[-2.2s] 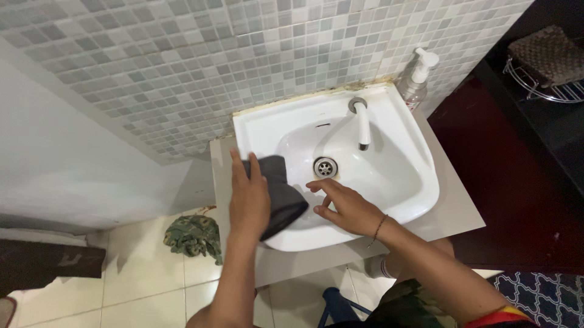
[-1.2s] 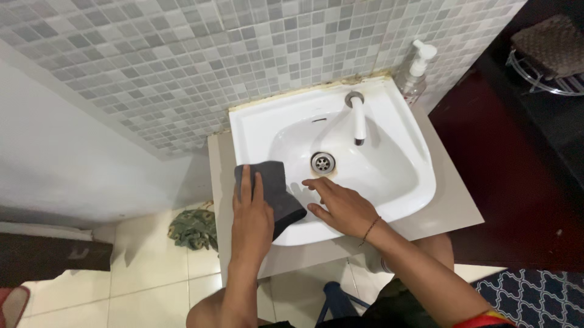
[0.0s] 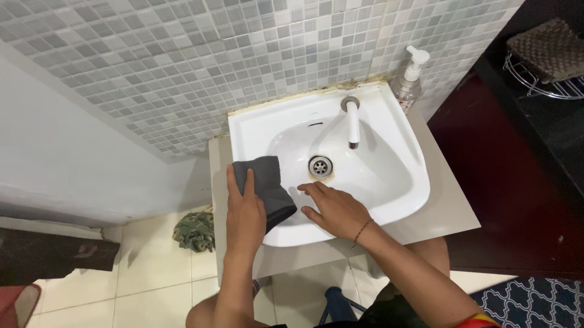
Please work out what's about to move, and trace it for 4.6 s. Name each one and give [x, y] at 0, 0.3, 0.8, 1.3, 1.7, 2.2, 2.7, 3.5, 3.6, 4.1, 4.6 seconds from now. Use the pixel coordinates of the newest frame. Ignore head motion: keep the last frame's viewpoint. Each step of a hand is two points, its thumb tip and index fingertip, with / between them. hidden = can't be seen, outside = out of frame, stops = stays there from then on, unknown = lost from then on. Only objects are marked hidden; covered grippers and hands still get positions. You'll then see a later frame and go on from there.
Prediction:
dark gray cleaning cloth: [262, 190] [260, 173] [256, 143] [266, 198] [267, 221] [258, 191] [253, 146] [265, 236] [270, 241] [260, 216] [259, 171]
left hand: [255, 198]/[249, 172] [249, 178]/[246, 151] [244, 149]/[244, 124] [261, 204]/[250, 178] [270, 238]/[247, 218] [226, 216]/[212, 204] [225, 212]/[217, 200] [206, 226]/[211, 205] [213, 221]/[217, 200] [217, 231]/[223, 193] [224, 227]/[221, 194]
right hand: [304, 210]/[302, 190] [305, 209]/[302, 189] [305, 209]/[304, 189] [306, 205]/[303, 186] [282, 231]/[277, 207] [240, 206]/[253, 165] [232, 155]/[245, 121] [270, 255]/[262, 212] [275, 256]/[269, 218] [249, 222]/[276, 189] [250, 168]/[282, 148]

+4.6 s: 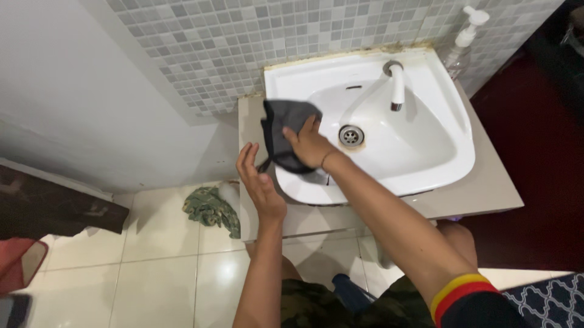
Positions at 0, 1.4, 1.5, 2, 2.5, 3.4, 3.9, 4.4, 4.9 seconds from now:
dark gray cleaning cloth: [291, 134] [439, 151] [432, 140] [418, 98] [429, 125] [415, 102] [432, 123] [441, 136] [414, 91]
left hand: [260, 174]/[256, 145] [367, 172]/[354, 152] [366, 172]/[354, 149] [361, 156]/[357, 141] [350, 145]/[347, 129] [340, 131]/[334, 116] [337, 137]/[331, 122] [340, 140]/[334, 125] [342, 142]/[338, 127]
right hand: [283, 129]/[316, 114] [441, 153]/[455, 116] [429, 147]/[448, 104] [403, 98]/[423, 56] [429, 124]/[409, 101] [406, 108]/[417, 64] [436, 119]/[425, 92] [448, 137]/[432, 112] [397, 92]/[420, 49]

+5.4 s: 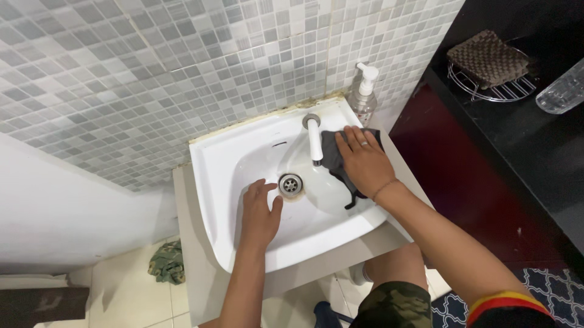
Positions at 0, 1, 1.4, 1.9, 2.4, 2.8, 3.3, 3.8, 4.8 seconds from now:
dark gray cleaning cloth: [349, 159] [330, 137] [347, 162] [346, 204] [238, 254] [234, 248] [223, 229] [215, 174] [227, 229]
left hand: [279, 199]/[275, 187] [279, 197]/[276, 185] [278, 200]/[273, 187] [248, 219]/[248, 205] [222, 243]/[213, 227] [209, 246]/[205, 250] [229, 222]/[219, 198] [211, 165]/[178, 144] [219, 220]/[199, 207]
right hand: [349, 156]/[340, 133] [317, 142]/[323, 105] [345, 163]/[328, 144] [334, 212]/[333, 193] [240, 269]/[230, 225] [241, 238]/[230, 210] [250, 201]/[240, 177] [255, 197]/[248, 178] [247, 209]/[239, 189]

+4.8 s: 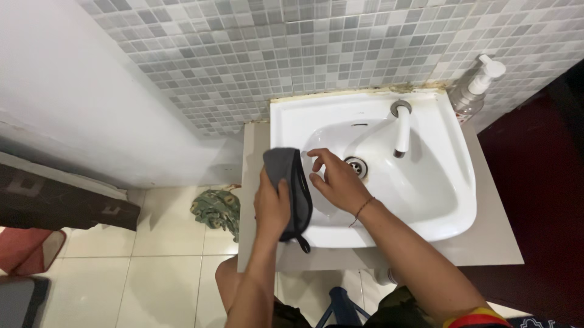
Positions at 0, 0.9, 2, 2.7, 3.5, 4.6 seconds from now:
dark gray cleaning cloth: [287, 191] [286, 161] [285, 133] [289, 207] [310, 130] [290, 194]
left hand: [282, 180]/[265, 162] [282, 153]/[265, 123] [282, 121]/[270, 114] [286, 197]/[257, 173] [327, 136]/[335, 100] [302, 200]/[300, 167]
right hand: [313, 178]/[310, 156] [319, 170]/[318, 150] [317, 168]/[314, 148] [318, 168]/[318, 147] [324, 159]/[329, 143] [339, 156]/[342, 142]

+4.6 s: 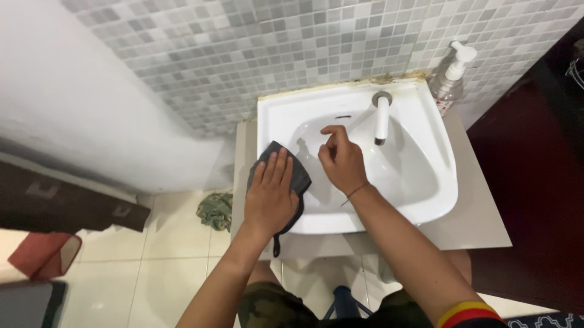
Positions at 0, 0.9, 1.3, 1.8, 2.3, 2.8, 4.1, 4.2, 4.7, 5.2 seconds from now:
dark gray cleaning cloth: [278, 185] [309, 190] [356, 157] [359, 162] [330, 208] [331, 222] [279, 146] [277, 133] [280, 187] [280, 170]
left hand: [291, 191]/[286, 158] [336, 195]/[333, 178] [369, 176]/[381, 152] [371, 177]/[381, 145] [350, 203]/[348, 199] [360, 244]/[348, 214] [252, 208]/[247, 194] [254, 207]/[247, 193] [243, 212]/[240, 196] [247, 210]/[245, 196]
right hand: [324, 147]/[326, 133] [326, 152]/[327, 137] [313, 152]/[312, 137] [315, 151]/[314, 132] [310, 173]/[311, 158] [305, 235]/[314, 217] [255, 144]/[259, 104] [253, 129]/[255, 92] [261, 198]/[252, 156] [259, 181]/[246, 141]

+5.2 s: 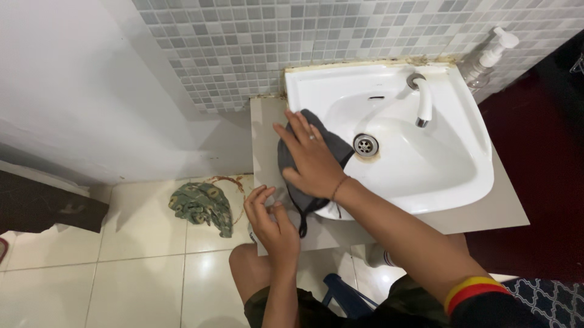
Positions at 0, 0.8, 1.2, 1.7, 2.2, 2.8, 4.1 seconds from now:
dark gray cleaning cloth: [313, 159] [306, 128] [314, 176] [368, 218] [453, 207] [462, 138] [467, 208]
left hand: [276, 204]/[274, 188] [279, 201]/[278, 187] [271, 206]/[269, 192] [332, 202]/[339, 196] [414, 192]/[422, 186] [414, 196]/[408, 184] [435, 207]/[418, 189]
right hand: [288, 171]/[276, 127] [285, 126]/[278, 94] [288, 185]/[276, 148] [339, 231]/[332, 203] [432, 222]/[435, 183] [431, 143]/[442, 98] [458, 199]/[448, 164]

